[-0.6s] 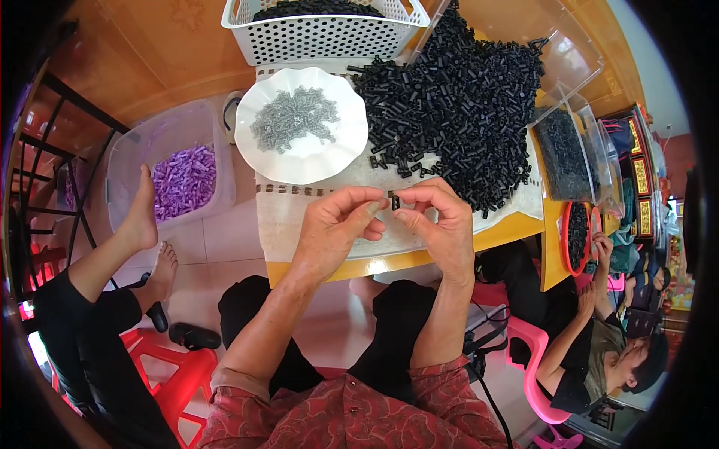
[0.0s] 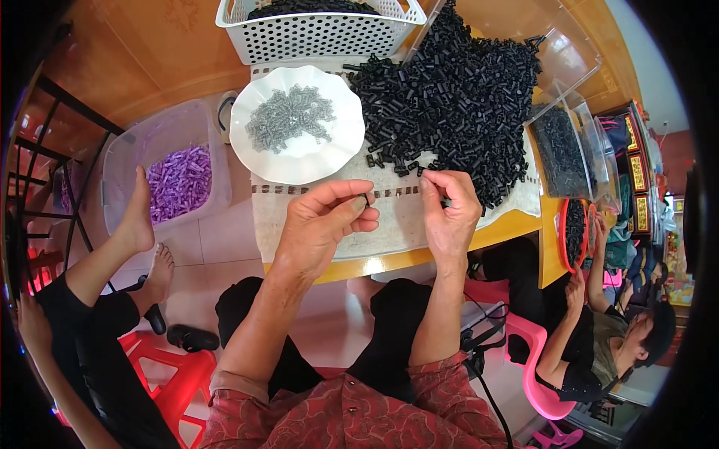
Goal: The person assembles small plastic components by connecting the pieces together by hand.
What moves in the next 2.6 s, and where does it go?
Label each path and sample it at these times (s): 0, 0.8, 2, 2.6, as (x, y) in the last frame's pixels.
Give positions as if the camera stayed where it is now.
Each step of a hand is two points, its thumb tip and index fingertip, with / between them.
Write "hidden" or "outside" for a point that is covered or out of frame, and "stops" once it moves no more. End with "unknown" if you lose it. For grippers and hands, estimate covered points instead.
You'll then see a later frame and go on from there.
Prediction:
small black plastic piece: (365, 200) (278, 160) (338, 184) (355, 190)
small metal spring: hidden hidden (384, 192) (363, 202)
left hand: (359, 202)/(369, 186) (275, 167)/(280, 146) (338, 194)/(342, 169) (341, 193)/(352, 173)
right hand: (425, 184)/(426, 175) (375, 179)/(361, 152) (393, 189)/(397, 185) (372, 202)/(376, 202)

